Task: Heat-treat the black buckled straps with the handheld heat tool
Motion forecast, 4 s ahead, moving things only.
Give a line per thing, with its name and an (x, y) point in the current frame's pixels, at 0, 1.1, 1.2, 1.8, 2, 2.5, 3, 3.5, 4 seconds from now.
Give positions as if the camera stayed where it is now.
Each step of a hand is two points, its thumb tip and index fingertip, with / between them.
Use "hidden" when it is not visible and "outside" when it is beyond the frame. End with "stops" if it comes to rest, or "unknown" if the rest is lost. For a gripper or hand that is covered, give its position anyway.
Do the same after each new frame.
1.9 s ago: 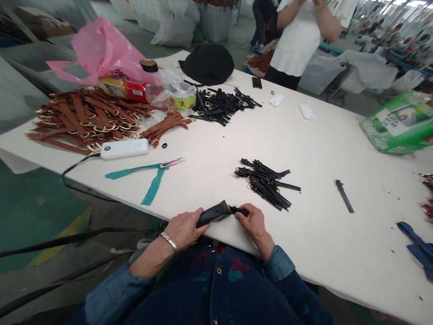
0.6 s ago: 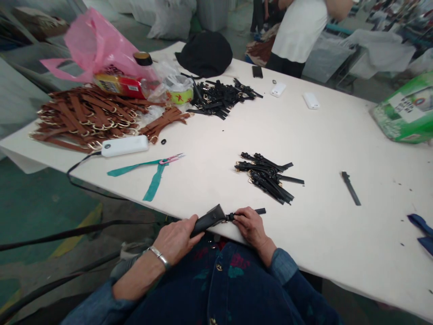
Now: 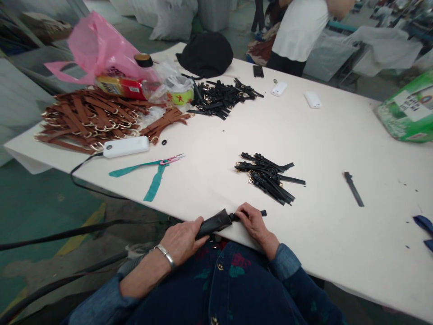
left hand: (207, 236)/(201, 229) (214, 233)/(207, 225) (214, 232)/(207, 225) (216, 238)/(209, 230) (214, 234)/(207, 228) (215, 231)/(207, 226) (212, 233)/(203, 227) (212, 228)/(203, 223) (214, 233)/(205, 228)

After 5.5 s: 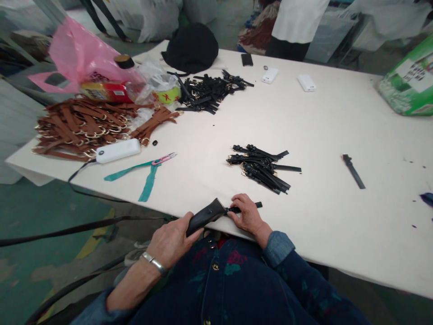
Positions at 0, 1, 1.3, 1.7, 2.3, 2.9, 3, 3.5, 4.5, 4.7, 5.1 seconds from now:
black handheld heat tool: (205, 217) (219, 213) (215, 216) (222, 212) (222, 214) (205, 217) (206, 217) (213, 215) (207, 214) (206, 214) (208, 217)
black buckled strap: (243, 208) (246, 208) (245, 208) (247, 207) (246, 208) (241, 208) (242, 209) (243, 208) (242, 207) (242, 207) (258, 203)
left hand: (203, 230)/(194, 225) (214, 225)/(208, 218) (212, 228)/(205, 221) (217, 223)/(211, 216) (216, 227)/(210, 221) (202, 229)/(194, 225) (203, 229)/(195, 225) (212, 227)/(205, 221) (204, 226)/(196, 222) stops
right hand: (231, 214)/(231, 209) (238, 213)/(231, 207) (238, 213)/(231, 207) (240, 210)/(232, 205) (239, 211)/(232, 206) (238, 214)/(232, 207) (237, 215)/(232, 207) (237, 215)/(232, 208) (235, 214)/(232, 207) (233, 215)/(231, 207) (260, 207)/(258, 200)

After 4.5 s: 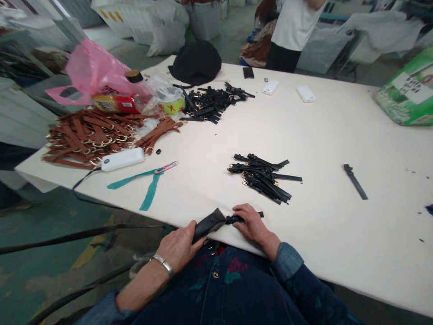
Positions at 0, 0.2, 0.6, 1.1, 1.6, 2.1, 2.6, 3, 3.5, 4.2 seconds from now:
black handheld heat tool: (207, 225) (206, 224) (208, 228) (208, 229) (203, 235) (200, 228) (207, 224) (211, 221) (209, 220) (198, 224)
black buckled strap: (243, 218) (242, 218) (258, 213) (359, 186) stops
black buckled strap: hidden hidden hidden hidden (265, 173) (245, 217) (241, 206) (249, 218) stops
left hand: (204, 237)/(196, 233) (203, 236)/(195, 232) (202, 240)/(196, 233) (203, 243)/(197, 235) (198, 247)/(195, 241) (197, 241)/(190, 237) (203, 236)/(197, 232) (207, 233)/(200, 228) (205, 232)/(198, 227) (194, 237)/(187, 233)
right hand: (235, 225)/(232, 218) (233, 225)/(231, 218) (260, 218)/(259, 211) (290, 177)/(292, 169) (269, 177)/(271, 174) (253, 225)/(248, 222) (239, 210)/(242, 203) (239, 219)/(236, 212) stops

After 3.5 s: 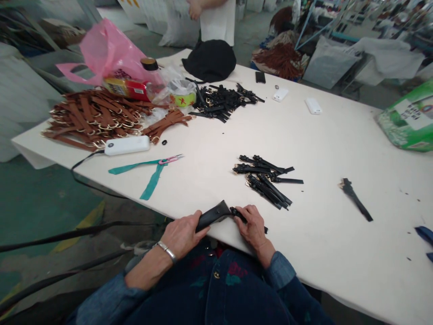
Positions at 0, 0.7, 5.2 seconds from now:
black handheld heat tool: (212, 216) (201, 218) hidden
left hand: (208, 227)/(200, 222) (197, 231)/(190, 226) unknown

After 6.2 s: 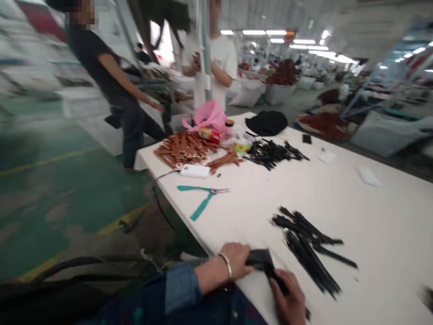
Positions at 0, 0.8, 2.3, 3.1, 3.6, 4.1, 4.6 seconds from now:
black handheld heat tool: (257, 259) (259, 261) (273, 271) (267, 264) (254, 255) stops
black buckled strap: (284, 287) (292, 290) (295, 293) (293, 289) (289, 284) (288, 284) (286, 278)
left hand: (251, 272)/(246, 258) (255, 272)/(249, 260) (265, 279)/(259, 265) (262, 274)/(256, 261) (250, 265)/(243, 254) (251, 266)/(243, 254) (248, 267)/(238, 256)
right hand: (277, 275)/(279, 262) (280, 281)/(278, 271) (282, 284)/(283, 273) (286, 289)/(283, 275) (281, 283)/(282, 274) (280, 281)/(280, 273) (286, 275)/(281, 286)

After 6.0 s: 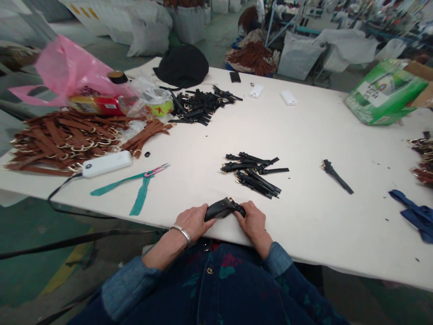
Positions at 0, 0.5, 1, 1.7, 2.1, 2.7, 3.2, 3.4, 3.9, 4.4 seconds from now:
black handheld heat tool: (217, 209) (225, 208) (225, 207) (223, 199) (230, 206) (211, 207) (212, 213) (210, 218) (201, 213) (212, 215)
black buckled strap: (242, 211) (251, 217) (252, 217) (249, 215) (251, 215) (279, 196) (347, 188) stops
black buckled strap: hidden hidden hidden hidden hidden hidden hidden (257, 175) (238, 211) (246, 218)
left hand: (215, 219)/(207, 214) (220, 219)/(214, 212) (221, 217)/(215, 210) (220, 211)/(212, 204) (226, 216)/(219, 209) (208, 217)/(199, 214) (208, 225)/(200, 221) (206, 229)/(199, 225) (198, 226)/(189, 223) (209, 228)/(201, 222)
right hand: (237, 213)/(239, 208) (240, 214)/(240, 207) (242, 213)/(244, 209) (242, 212)/(244, 209) (242, 212)/(244, 209) (280, 199)/(282, 195) (262, 178)/(263, 173) (256, 175)/(256, 171) (240, 216)/(235, 207) (236, 219)/(236, 210)

